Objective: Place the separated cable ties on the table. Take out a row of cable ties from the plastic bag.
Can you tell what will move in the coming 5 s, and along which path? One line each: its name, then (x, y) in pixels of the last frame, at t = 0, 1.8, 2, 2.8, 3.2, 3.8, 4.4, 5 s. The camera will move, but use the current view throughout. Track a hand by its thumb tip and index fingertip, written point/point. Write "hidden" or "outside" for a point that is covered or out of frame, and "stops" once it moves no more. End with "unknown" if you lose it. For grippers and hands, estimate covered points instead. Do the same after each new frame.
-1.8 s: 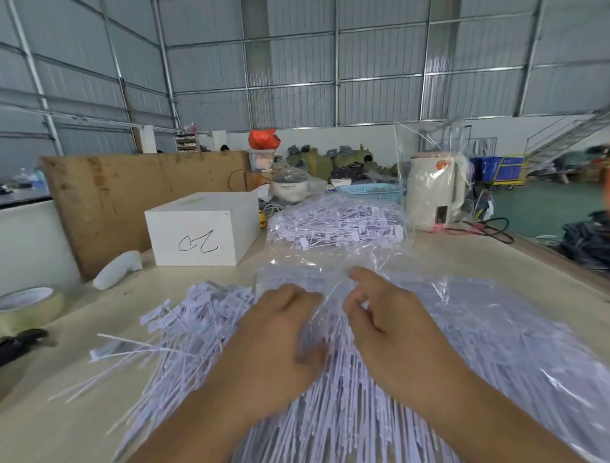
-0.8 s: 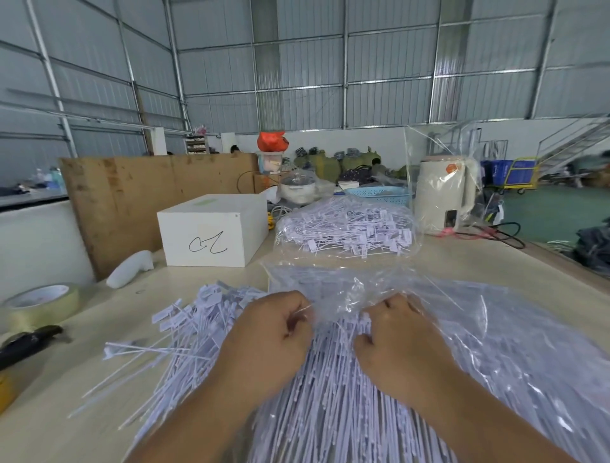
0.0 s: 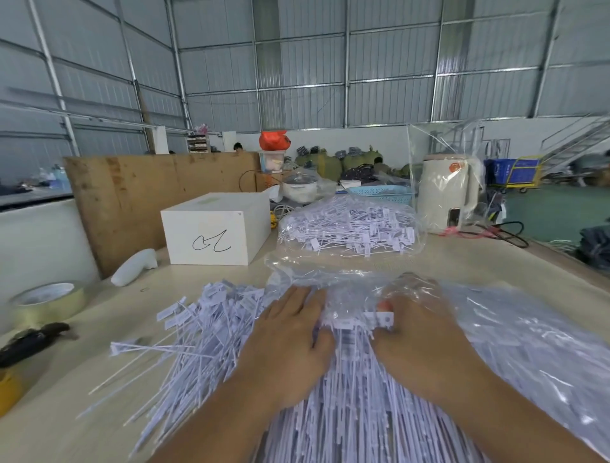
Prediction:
clear plastic bag of cable ties: (467, 339) (494, 343) (472, 348) (431, 396) (494, 353) stops
row of white cable ties: (362, 339) (358, 376) (340, 376) (344, 315) (333, 333) (332, 300) (345, 337) (341, 330)
left hand: (326, 319)/(327, 277) (335, 322)/(343, 330) (332, 324)/(334, 329) (302, 306)/(328, 291) (336, 297)/(309, 332) (306, 261)/(312, 316) (341, 298)/(331, 348) (339, 298)/(316, 336)
right hand: (377, 318)/(369, 313) (419, 351)/(400, 347) (334, 375)/(353, 355) (355, 324)/(370, 321) (354, 318)/(389, 345) (348, 283)/(354, 317) (338, 318)/(364, 315) (347, 317)/(374, 344)

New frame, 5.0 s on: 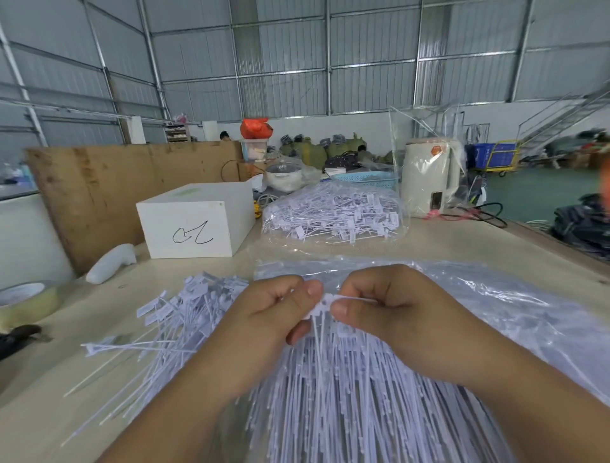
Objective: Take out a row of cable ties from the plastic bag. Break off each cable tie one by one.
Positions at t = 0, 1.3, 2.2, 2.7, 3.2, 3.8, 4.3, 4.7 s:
row of white cable ties: (322, 315) (335, 312) (345, 325) (327, 319) (323, 299) (339, 319) (321, 312) (317, 316)
left hand: (318, 283)/(298, 323) (330, 298)/(315, 335) (350, 314)/(350, 352) (333, 296)/(305, 330) (306, 271)/(294, 311) (346, 307)/(336, 342) (357, 329)/(356, 316) (328, 305)/(328, 291)
right hand: (328, 302)/(356, 328) (329, 322)/(378, 337) (301, 365)/(307, 269) (328, 334)/(344, 333) (363, 238)/(377, 274) (310, 333)/(303, 318) (307, 338)/(306, 262) (328, 312)/(363, 328)

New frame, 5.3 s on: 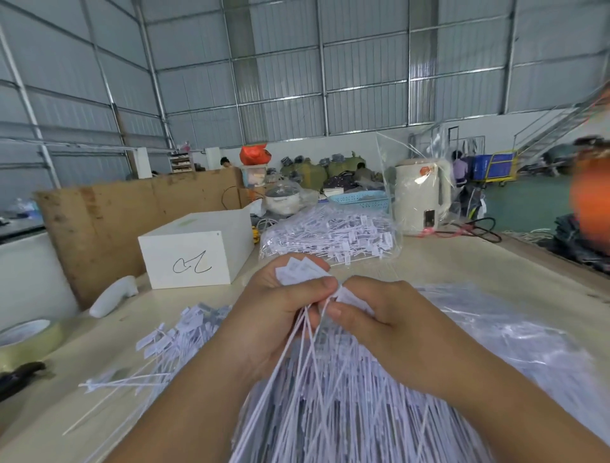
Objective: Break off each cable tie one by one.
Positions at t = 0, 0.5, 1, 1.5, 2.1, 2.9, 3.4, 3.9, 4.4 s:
row of white cable ties: (310, 307) (283, 325) (314, 333) (301, 342) (287, 329) (299, 325) (316, 327) (303, 326) (302, 333)
left hand: (344, 294)/(328, 273) (304, 300)/(298, 295) (336, 312)/(339, 316) (331, 320)/(319, 306) (294, 292)/(289, 282) (294, 292)/(289, 287) (318, 303)/(314, 296) (299, 299)/(285, 278) (306, 296)/(298, 276)
right hand: (325, 301)/(343, 320) (361, 257)/(380, 284) (303, 350)/(312, 265) (308, 341)/(319, 331) (354, 268)/(366, 292) (317, 319)/(332, 344) (303, 346)/(306, 314) (318, 323)/(349, 348) (312, 308)/(324, 297)

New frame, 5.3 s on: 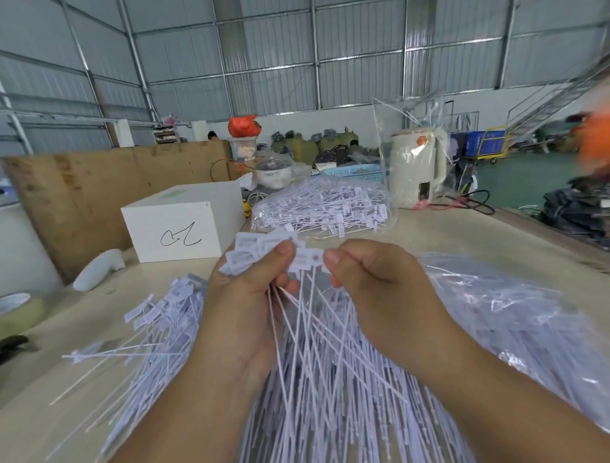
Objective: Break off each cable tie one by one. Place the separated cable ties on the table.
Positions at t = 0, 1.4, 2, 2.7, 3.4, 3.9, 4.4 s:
clear plastic bag of cable ties: (462, 320) (462, 320) (462, 320) (462, 320) (462, 320) (438, 316) (442, 316)
row of white cable ties: (300, 286) (310, 304) (311, 309) (345, 282) (231, 245) (218, 278) hidden
left hand: (296, 248)/(284, 233) (306, 257)/(306, 260) (286, 236)/(331, 238) (360, 332)/(374, 330) (233, 258)/(226, 280) (225, 280)/(203, 303) (262, 275)/(271, 279)
right hand: (328, 246)/(345, 285) (302, 271)/(302, 289) (307, 268)/(299, 262) (364, 215)/(353, 218) (294, 330)/(300, 341) (325, 285)/(319, 284) (338, 296)/(338, 300)

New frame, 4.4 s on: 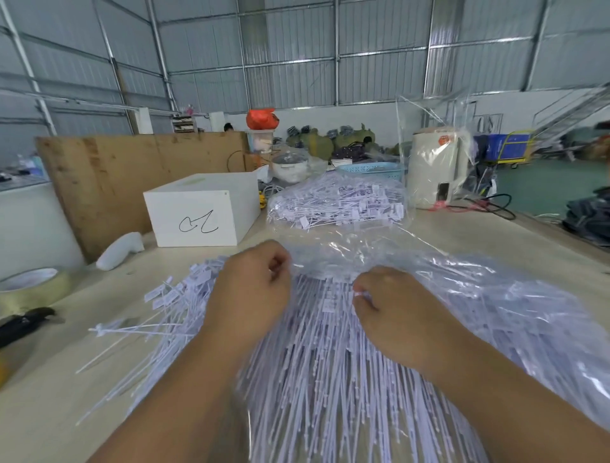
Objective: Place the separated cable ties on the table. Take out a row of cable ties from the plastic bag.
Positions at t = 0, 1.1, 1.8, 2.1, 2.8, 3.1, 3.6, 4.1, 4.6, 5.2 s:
clear plastic bag of cable ties: (462, 315) (396, 346) (437, 364) stops
row of white cable ties: (338, 304) (329, 260) (320, 270) (326, 284) (327, 265) (334, 264) (324, 280) (326, 289) (340, 296) (336, 288)
left hand: (281, 265)/(290, 268) (276, 263)/(286, 262) (302, 251)/(309, 246) (333, 252)/(336, 272) (308, 244)/(319, 249) (322, 270)/(321, 274) (308, 216)/(353, 258) (296, 226)/(351, 256) (358, 254)/(367, 273) (347, 250)/(361, 272)
right hand: (356, 289)/(355, 294) (344, 263)/(378, 273) (354, 265)/(372, 287) (339, 284)/(367, 305) (346, 253)/(354, 272) (353, 244)/(374, 279) (335, 266)/(345, 300) (327, 286)/(348, 315) (337, 272)/(332, 289) (349, 270)/(360, 305)

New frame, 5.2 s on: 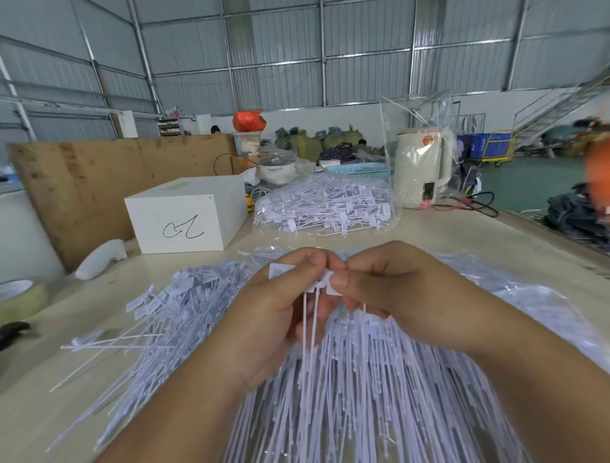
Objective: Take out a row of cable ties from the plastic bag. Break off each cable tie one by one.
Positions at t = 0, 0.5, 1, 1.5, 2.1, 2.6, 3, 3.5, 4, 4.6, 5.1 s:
row of white cable ties: (316, 293) (321, 287) (309, 295) (313, 292) (331, 286) (309, 280) (316, 282) (330, 290) (308, 283) (309, 293) (305, 293)
left hand: (326, 254)/(342, 276) (305, 241)/(345, 252) (320, 258)/(339, 271) (321, 258)/(336, 274) (334, 270)/(338, 278) (316, 246)/(313, 271) (317, 246)/(331, 263) (334, 267)/(336, 280) (304, 238)/(321, 260) (329, 256)/(327, 263) (315, 260)/(309, 264)
right hand: (329, 275)/(342, 310) (333, 252)/(335, 265) (315, 276)/(321, 243) (321, 291)/(324, 305) (321, 294)/(346, 308) (313, 271)/(347, 296) (312, 277)/(331, 287) (308, 303)/(315, 286) (314, 255)/(325, 305) (309, 280)/(332, 270) (312, 299)/(340, 317)

